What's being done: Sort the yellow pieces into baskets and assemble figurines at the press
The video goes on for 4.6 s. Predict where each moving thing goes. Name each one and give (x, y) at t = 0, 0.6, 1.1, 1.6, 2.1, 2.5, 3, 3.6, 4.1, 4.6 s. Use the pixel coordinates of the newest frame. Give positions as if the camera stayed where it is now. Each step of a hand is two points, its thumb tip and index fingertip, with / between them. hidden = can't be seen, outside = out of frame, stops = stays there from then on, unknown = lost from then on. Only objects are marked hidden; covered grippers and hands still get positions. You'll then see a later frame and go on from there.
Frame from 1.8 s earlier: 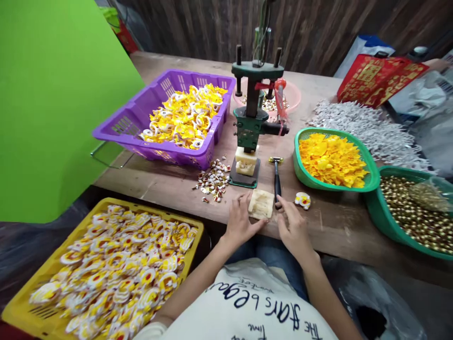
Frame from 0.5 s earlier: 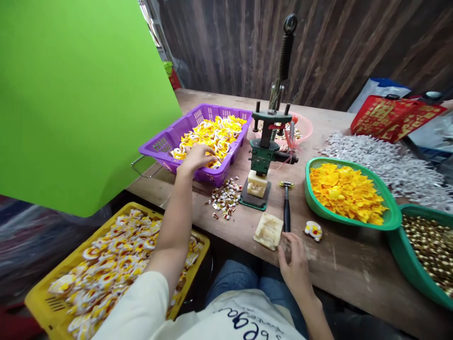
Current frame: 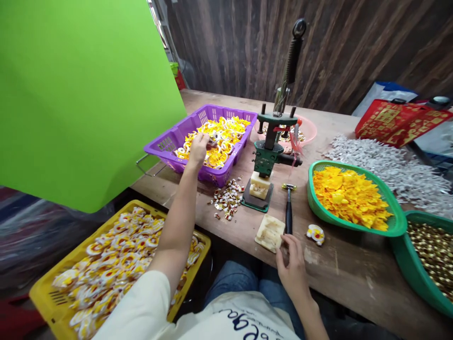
yellow and white lion figurine: hidden hidden hidden hidden hidden hidden hidden (190, 253) (228, 228) (232, 224)
small curved yellow and white piece: (211, 143) (272, 230) (257, 222) (257, 215) (253, 217) stops
left hand: (209, 135)/(211, 142) (274, 231)/(266, 227) (252, 214)/(253, 220) (252, 212)/(254, 216) (210, 236)/(214, 227) (185, 257)/(185, 252) (181, 258)/(180, 260) (183, 234)/(186, 244) (224, 226)/(230, 225) (235, 218)/(233, 217)
right hand: (280, 249)/(280, 237) (287, 246)/(284, 233) (334, 205)/(340, 195) (334, 201)/(340, 193) (261, 235)/(262, 220) (264, 234)/(267, 218) (250, 240)/(248, 227) (193, 261)/(194, 249) (232, 241)/(234, 233) (253, 222)/(250, 217)

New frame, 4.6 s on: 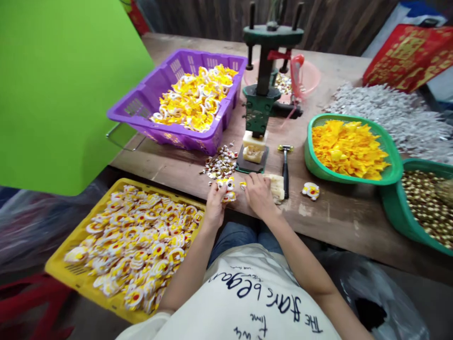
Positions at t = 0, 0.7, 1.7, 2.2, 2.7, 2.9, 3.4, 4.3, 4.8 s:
yellow and white lion figurine: (226, 190) (227, 195) (237, 208) (270, 200) (292, 188) (307, 188) (336, 174) (335, 167) (332, 167)
yellow plastic shell piece: hidden hidden hidden hidden hidden hidden hidden (336, 196) (322, 201)
left hand: (229, 184)/(227, 183) (221, 183)/(233, 181) (188, 223)/(187, 215) (238, 205)/(239, 194) (288, 173)/(296, 177) (308, 175)/(311, 175) (342, 158)/(343, 166) (336, 153)/(341, 161) (334, 149)/(341, 161)
right hand: (249, 187)/(246, 182) (247, 188)/(245, 183) (236, 213)/(236, 202) (263, 209)/(270, 194) (311, 193)/(313, 181) (318, 193)/(317, 185) (359, 194)/(370, 182) (352, 192)/(337, 198) (335, 204)/(330, 204)

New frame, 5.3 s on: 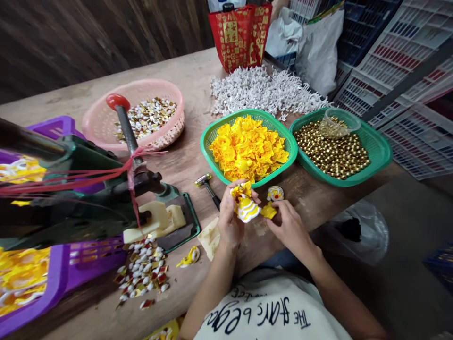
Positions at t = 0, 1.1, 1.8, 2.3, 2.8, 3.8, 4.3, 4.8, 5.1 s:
yellow and white lion figurine: (245, 202) (262, 204) (263, 204) (262, 208) (262, 210) (280, 226) (261, 216) (254, 225) (253, 235)
yellow plastic shell piece: (268, 211) (266, 198) (269, 198) (268, 202) (266, 207) (280, 223) (254, 213) (245, 220) (243, 231)
left hand: (233, 195)/(244, 185) (259, 206)/(257, 183) (261, 209)/(258, 184) (259, 211)/(259, 188) (280, 224)/(268, 192) (281, 239)/(278, 210) (241, 195)/(259, 201) (243, 204)/(255, 206) (235, 209)/(247, 215)
right hand: (267, 217)/(270, 207) (269, 206)/(271, 193) (270, 210)/(275, 200) (268, 214)/(274, 206) (277, 222)/(273, 213) (285, 233)/(281, 208) (264, 237)/(277, 201) (259, 245)/(268, 229) (268, 250)/(267, 242)

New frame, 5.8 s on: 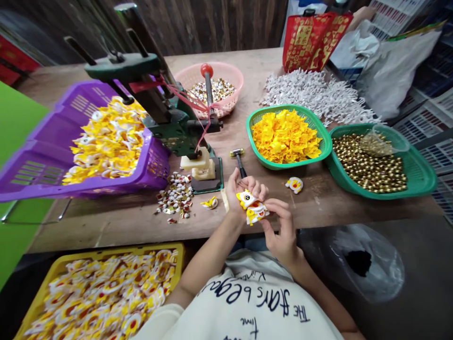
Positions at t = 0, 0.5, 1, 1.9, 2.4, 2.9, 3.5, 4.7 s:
yellow and white lion figurine: (252, 207) (253, 206) (260, 200) (187, 226) (169, 215) (178, 207) (239, 182) (278, 191)
tiny white and gold piece: hidden hidden hidden hidden hidden hidden (270, 183) (296, 192)
left hand: (236, 168)/(246, 194) (237, 169)/(251, 191) (267, 191)/(262, 179) (180, 218)/(177, 213) (155, 210)/(160, 202) (164, 202)/(171, 192) (234, 169)/(242, 166) (280, 178)/(281, 177)
right hand: (263, 218)/(265, 207) (260, 219)/(263, 210) (266, 215)/(267, 205) (201, 209)/(197, 203) (192, 211)/(190, 206) (185, 211)/(183, 204) (272, 180)/(269, 175) (299, 193)/(299, 193)

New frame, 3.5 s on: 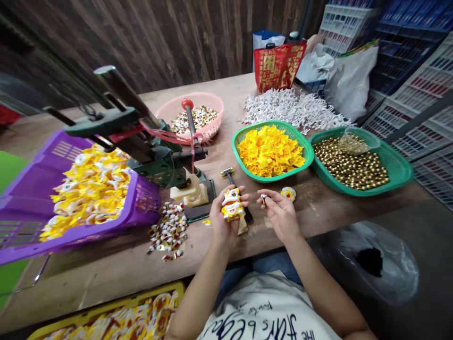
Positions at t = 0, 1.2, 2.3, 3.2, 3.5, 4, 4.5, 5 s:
yellow and white lion figurine: (232, 204) (272, 206) (231, 220) (241, 227) (238, 225) (238, 225) (238, 225) (234, 231)
cream square mold block: (241, 223) (241, 223) (229, 225) (242, 232) stops
tiny white and gold piece: (263, 200) (289, 205) hidden hidden (232, 232) (231, 233) (230, 237) (227, 226)
left hand: (225, 193)/(233, 188) (271, 194)/(273, 192) (230, 234)/(224, 217) (232, 232)/(233, 220) (234, 234)/(235, 228) (228, 235)/(231, 227) (229, 237)/(225, 236) (230, 225)/(226, 224)
right hand: (264, 197)/(261, 192) (292, 206)/(291, 206) (234, 211)/(234, 212) (256, 229)/(249, 227) (239, 241)/(230, 233) (237, 240)/(233, 236) (235, 241)/(228, 239) (241, 224)/(235, 222)

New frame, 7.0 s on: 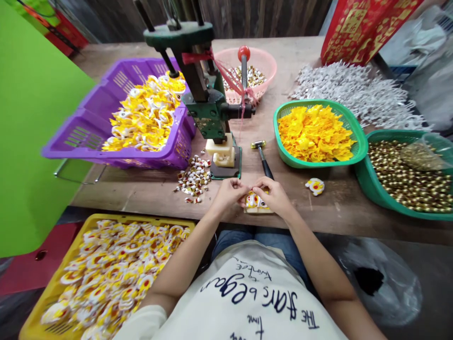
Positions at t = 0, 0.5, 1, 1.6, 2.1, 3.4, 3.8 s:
small black-handled hammer: (264, 161) (264, 163) (276, 175) (275, 203) (276, 203) (283, 195) (276, 184)
left hand: (256, 187)/(246, 191) (254, 190)/(244, 195) (250, 190)/(245, 193) (250, 189)/(245, 194) (250, 189)/(245, 195) (245, 186)/(241, 195) (250, 208)/(252, 188)
right hand: (254, 188)/(253, 191) (265, 172)/(264, 173) (279, 188)/(277, 188) (285, 222)/(288, 232) (286, 224)/(288, 234) (291, 216)/(290, 221) (281, 199)/(281, 195)

